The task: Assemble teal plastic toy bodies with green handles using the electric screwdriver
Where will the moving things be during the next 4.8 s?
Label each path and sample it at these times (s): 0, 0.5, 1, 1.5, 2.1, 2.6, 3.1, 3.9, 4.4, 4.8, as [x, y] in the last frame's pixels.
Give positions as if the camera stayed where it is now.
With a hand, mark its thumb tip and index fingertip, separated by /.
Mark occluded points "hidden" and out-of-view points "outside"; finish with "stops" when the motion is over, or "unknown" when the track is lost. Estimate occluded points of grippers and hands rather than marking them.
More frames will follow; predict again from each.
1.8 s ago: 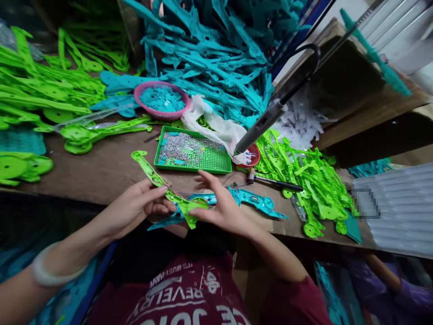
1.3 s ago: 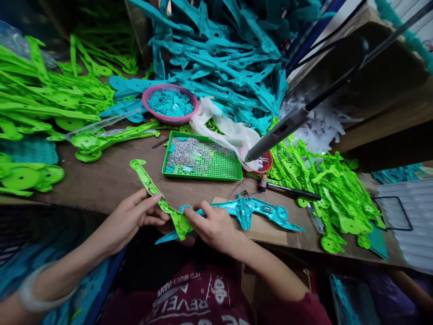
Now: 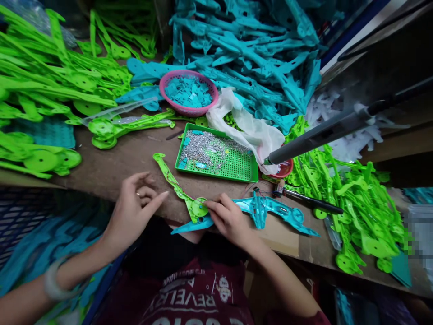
green handle base half: [180, 192] [179, 195] [179, 197] [179, 198] [178, 203] [177, 204] [187, 207] [195, 206] [198, 208] [193, 212]
left hand: [169, 193]/[157, 176] [177, 206]/[189, 199] [180, 205]/[188, 204] [186, 204]/[186, 207] [190, 202]/[184, 205] [193, 204]/[184, 207] [215, 224]/[213, 213] [219, 226]/[222, 218] [220, 221]/[227, 213] [219, 223]/[226, 216]
right hand: [209, 211]/[202, 205] [196, 214]/[194, 211] [196, 211]/[194, 213] [204, 215]/[200, 217] [211, 223]/[205, 223] [221, 215]/[213, 216] [222, 221]/[217, 218] [230, 214]/[226, 210] [244, 212]/[238, 210] [244, 219]/[238, 214]

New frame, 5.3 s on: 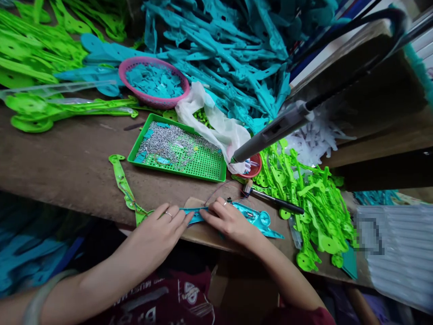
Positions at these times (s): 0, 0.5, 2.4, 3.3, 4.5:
green handle base half: [130, 200] [131, 191] hidden [88, 188] [88, 188]
teal plastic toy body: [223, 214] [227, 211] [204, 213] hidden [195, 219]

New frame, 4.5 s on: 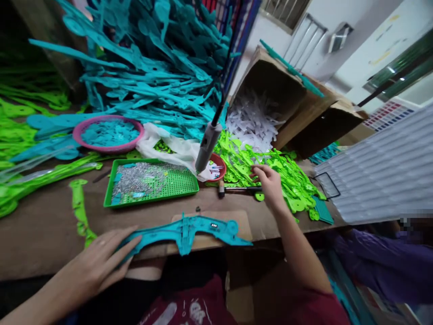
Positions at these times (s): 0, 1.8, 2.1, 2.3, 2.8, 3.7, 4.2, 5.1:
green handle base half: [82, 223] [82, 223] [82, 223] [82, 223] [101, 225] [108, 232] [115, 237] [124, 235]
teal plastic toy body: [185, 231] [205, 209] [193, 212] [199, 214] stops
translucent plastic blade: hidden hidden hidden [32, 197] [2, 221] [2, 221] [16, 209] [110, 233]
left hand: [125, 260]/[142, 243] [160, 238]/[164, 224] [124, 253]/[126, 232] [36, 228]/[38, 230] [92, 231]/[104, 227] [103, 226]/[109, 226] [14, 218]/[8, 218] [107, 245]/[114, 241]

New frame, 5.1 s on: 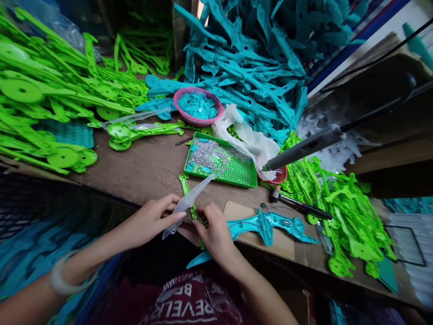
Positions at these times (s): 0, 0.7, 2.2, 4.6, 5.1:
green handle base half: [193, 208] [193, 207] [195, 213] [194, 186] [194, 186]
translucent plastic blade: [187, 202] [190, 204] [184, 211] [193, 196] [193, 196]
left hand: [186, 212]/[187, 210] [188, 213]/[188, 212] [198, 222]/[194, 218] [118, 32]/[106, 16] [134, 43]/[123, 35]
right hand: [195, 220]/[194, 215] [198, 223]/[194, 214] [211, 217]/[195, 214] unknown

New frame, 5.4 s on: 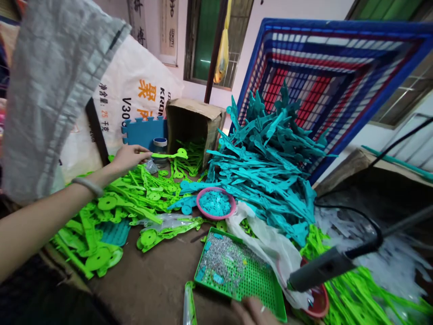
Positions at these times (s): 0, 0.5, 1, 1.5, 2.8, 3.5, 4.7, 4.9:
translucent plastic blade: [186, 310] [186, 310] [186, 310] [186, 310] outside outside outside outside
green handle cover half: [166, 155] [146, 258] outside outside outside outside outside outside
left hand: [154, 152]/[151, 153] [159, 193]/[156, 209] [176, 307]/[177, 286] outside outside outside outside/[176, 323] outside/[181, 322]

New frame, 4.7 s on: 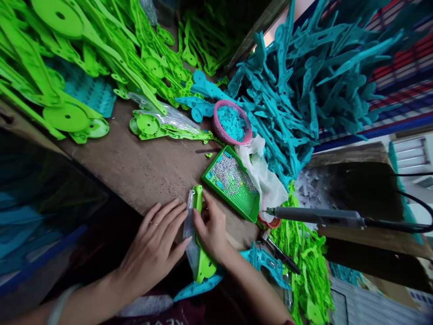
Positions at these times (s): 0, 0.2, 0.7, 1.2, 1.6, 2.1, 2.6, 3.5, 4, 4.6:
green handle cover half: [201, 237] [202, 237] [201, 240] [199, 237] [196, 239] [198, 233] [197, 237] [213, 240] [213, 240] [198, 238]
gray electric screwdriver: [317, 216] [317, 216] [317, 216] [317, 216] [317, 216] [317, 216] [317, 216] [320, 214] [288, 199] [323, 208]
left hand: [185, 236]/[190, 214] [189, 237]/[195, 215] [190, 239]/[195, 220] [187, 300]/[205, 279] [187, 294]/[206, 275] [188, 289]/[206, 274] [187, 298]/[206, 281] [248, 235]/[249, 220] [223, 250]/[230, 243] [209, 281]/[218, 270]
right hand: [195, 210]/[200, 191] [195, 210]/[201, 190] [194, 211]/[196, 191] [190, 212]/[190, 194] [230, 187]/[208, 205] [276, 205]/[253, 233] outside [295, 201]/[299, 196] [270, 192]/[271, 187] [278, 194]/[279, 186]

